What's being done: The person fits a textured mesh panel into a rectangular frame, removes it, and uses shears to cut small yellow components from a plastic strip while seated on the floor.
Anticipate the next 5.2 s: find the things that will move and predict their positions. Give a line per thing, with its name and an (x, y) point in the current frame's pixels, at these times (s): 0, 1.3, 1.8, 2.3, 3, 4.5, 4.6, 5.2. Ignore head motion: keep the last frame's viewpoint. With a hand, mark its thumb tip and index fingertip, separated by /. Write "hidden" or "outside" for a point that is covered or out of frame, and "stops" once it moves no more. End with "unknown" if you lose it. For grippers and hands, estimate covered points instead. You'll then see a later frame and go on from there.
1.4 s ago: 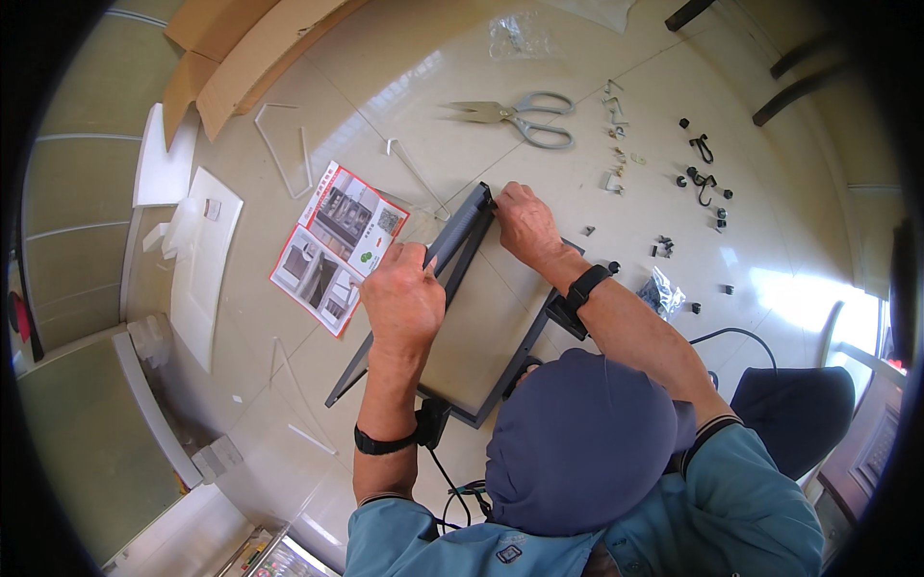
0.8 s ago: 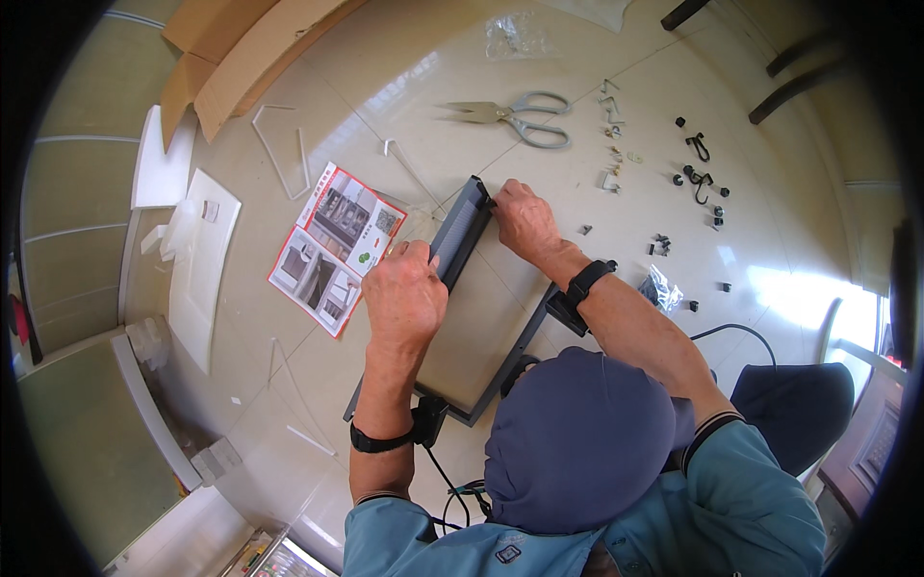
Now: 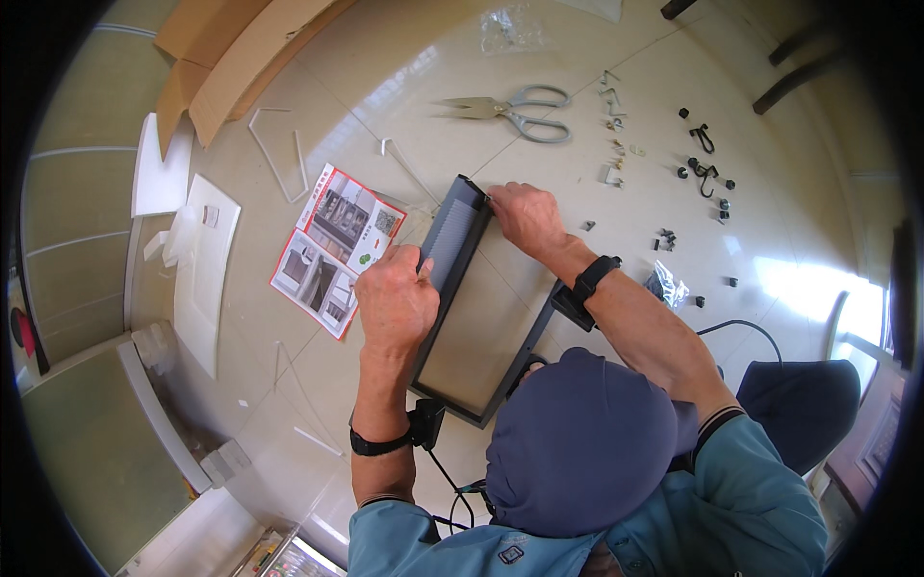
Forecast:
dark gray metal tray: (436, 267) (443, 272) (443, 271) (445, 271) (444, 272) (454, 277) (447, 276) (425, 275)
translucent ribbed panel: (443, 245) (450, 252) (450, 253) (453, 252) (452, 254) hidden (452, 260) (423, 277)
left hand: (425, 264)/(413, 269) (434, 269)/(418, 276) (434, 268)/(414, 277) (436, 269)/(416, 279) (433, 273)/(421, 276) (448, 283)/(435, 287) (433, 282)/(428, 281) (405, 255)/(392, 250)
right hand: (498, 206)/(498, 204) (499, 219)/(492, 198) (504, 227)/(498, 188) (504, 217)/(504, 201) (502, 211)/(497, 200) stops

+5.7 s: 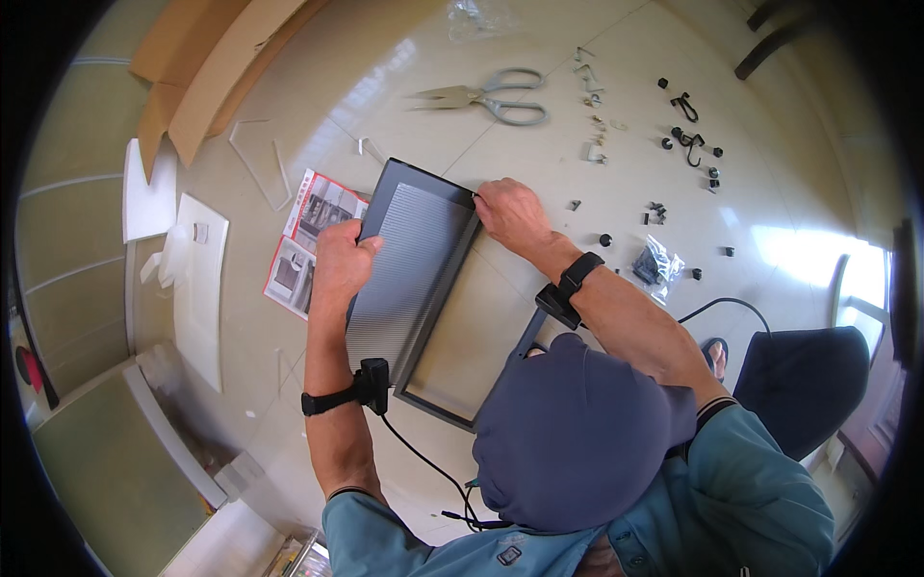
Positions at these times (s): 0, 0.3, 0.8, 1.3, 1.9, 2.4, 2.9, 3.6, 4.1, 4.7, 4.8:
left hand: (375, 241)/(366, 240) (378, 239)/(365, 244) (374, 238)/(369, 237) (375, 239)/(370, 238) (378, 235)/(365, 241) (383, 235)/(367, 243) stops
right hand: (480, 202)/(488, 204) (480, 197)/(487, 196) (478, 198)/(485, 192) (477, 196)/(486, 192) (480, 195)/(480, 184) (473, 193)/(482, 190) (478, 190)/(488, 191) stops

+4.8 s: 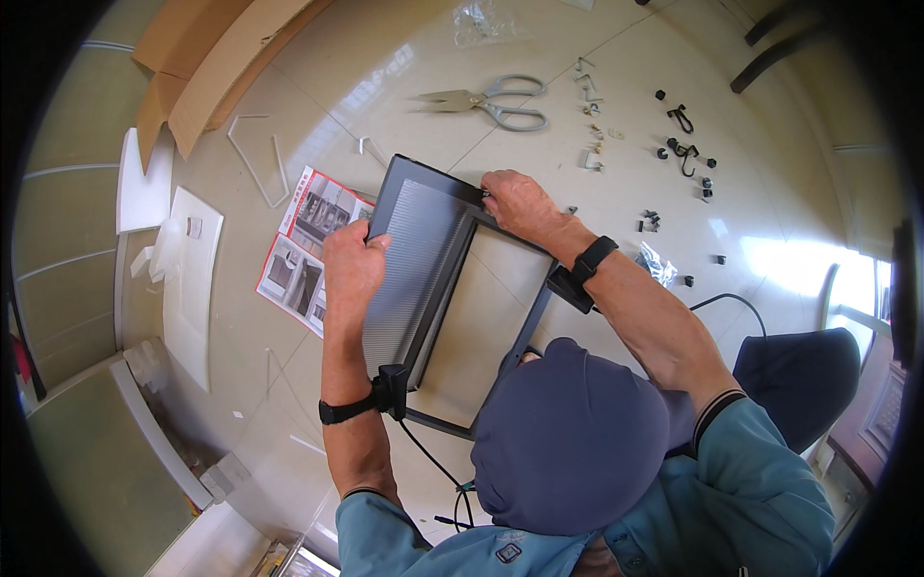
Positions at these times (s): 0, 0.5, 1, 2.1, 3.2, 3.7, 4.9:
dark gray metal tray: (410, 265) (411, 268) (398, 266) (414, 286) stops
translucent ribbed panel: (409, 267) (408, 269) (398, 267) (416, 285) stops
gray rectangular frame: (476, 320) (476, 320) (476, 320) (450, 323) (414, 276) (419, 278) (422, 278)
left hand: (384, 238)/(370, 244) (378, 237)/(369, 236) (355, 235)/(345, 226) (398, 283)/(389, 275) (371, 237)/(362, 232) (369, 242)/(358, 238) (374, 266)/(367, 252)
right hand: (487, 199)/(491, 194) (520, 186)/(519, 183) (542, 241)/(543, 235) (533, 227)/(535, 230) (530, 229)/(531, 231) (534, 228)/(534, 229) (454, 248)/(450, 232)

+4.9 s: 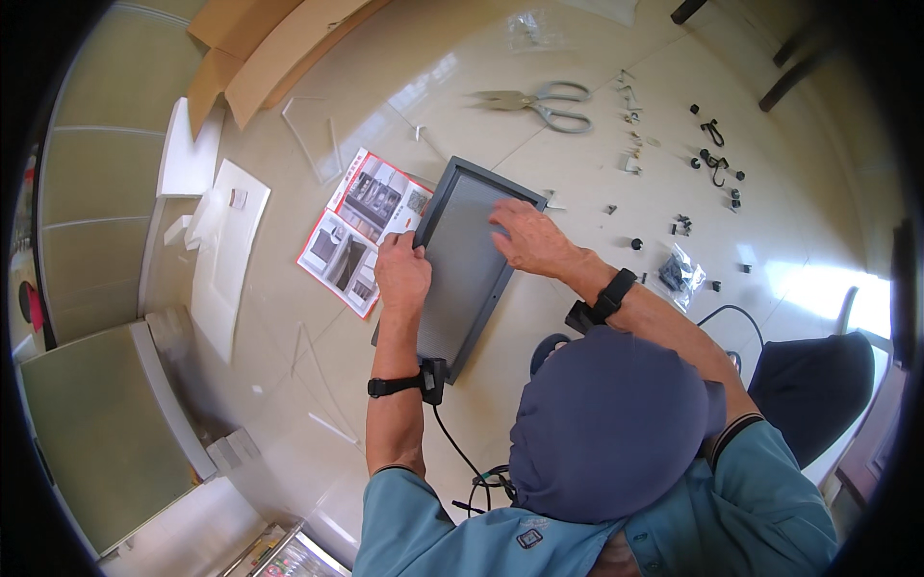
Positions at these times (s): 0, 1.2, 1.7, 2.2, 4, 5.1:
gray rectangular frame: (463, 264) (487, 296) (591, 244) (590, 252) (568, 317) (578, 327)
left hand: (417, 250)/(411, 236) (477, 327)/(467, 308) (469, 309)/(470, 274) (477, 283)/(456, 243) (459, 418)/(474, 380) (475, 298)/(431, 281)
right hand: (497, 236)/(495, 221) (470, 257)/(474, 278) (663, 154)/(633, 170) (651, 161)/(626, 178) (550, 241)/(543, 268) (543, 267)/(544, 290)

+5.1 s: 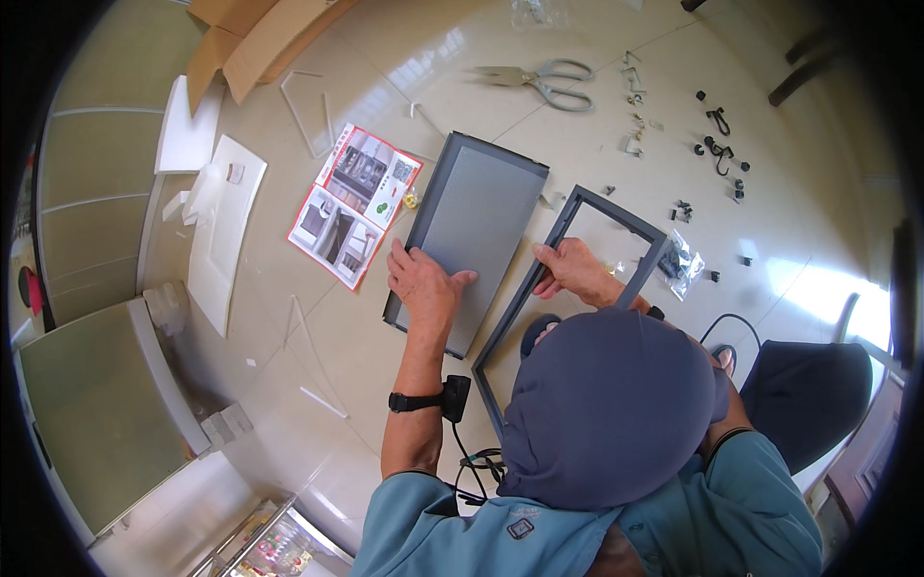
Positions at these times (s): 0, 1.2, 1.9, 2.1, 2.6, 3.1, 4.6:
translucent ribbed panel: (474, 238) (495, 255) (474, 241) (487, 243) (478, 254) (481, 265) (484, 258)
gray rectangular frame: (567, 310) (566, 307) (491, 272) (472, 266) (464, 277) (472, 275) (482, 260)
left hand: (464, 275)/(419, 256) (456, 281)/(430, 287) (421, 284)/(404, 293) (426, 286)/(408, 293) (429, 294)/(402, 297) (454, 285)/(445, 282) (450, 305)/(466, 269)
right hand: (534, 246)/(535, 270) (536, 251)/(541, 277) (510, 224)/(518, 254) (508, 229)/(523, 262) (513, 240)/(517, 256) (511, 228)/(516, 246) (528, 229)/(518, 229)

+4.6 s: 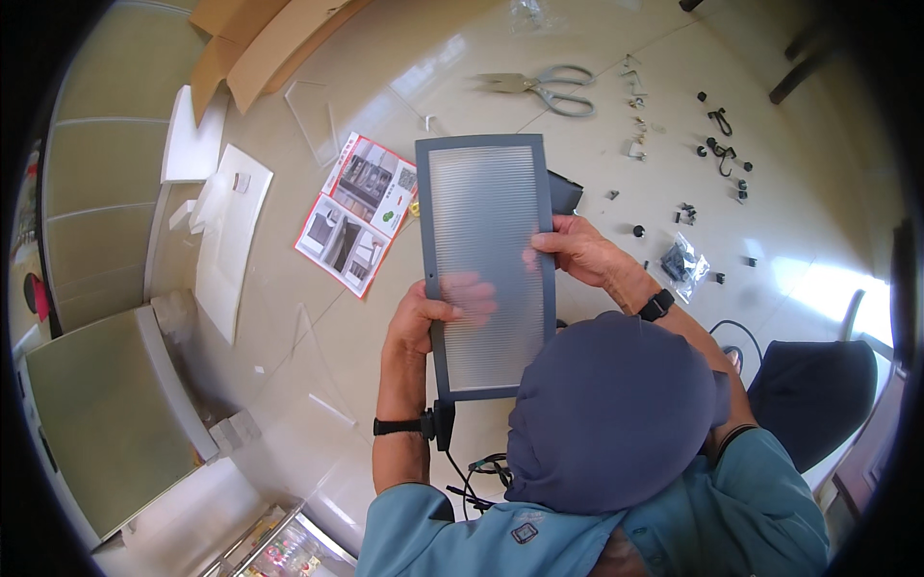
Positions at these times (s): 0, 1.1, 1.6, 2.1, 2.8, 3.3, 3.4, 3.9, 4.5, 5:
translucent ribbed panel: (488, 267) (505, 272) (508, 272) (517, 269) (525, 258) (524, 246) stops
gray rectangular frame: (488, 267) (505, 272) (508, 272) (517, 269) (523, 258) (522, 246) stops
left hand: (457, 312)/(473, 276) (467, 304)/(469, 281) (467, 302)/(467, 281) (470, 299)/(478, 272) (472, 293)/(481, 278) (470, 295)/(472, 279) (470, 293)/(473, 277) (466, 271)/(465, 236) (461, 271)/(464, 243) (463, 271)/(466, 246)
right hand: (534, 234)/(523, 235) (550, 186)/(535, 190) (565, 166)/(548, 177) (584, 161)/(568, 173) (600, 148)/(583, 149) (612, 132)/(594, 134) (609, 134)/(594, 137) (605, 135)/(592, 142) stops

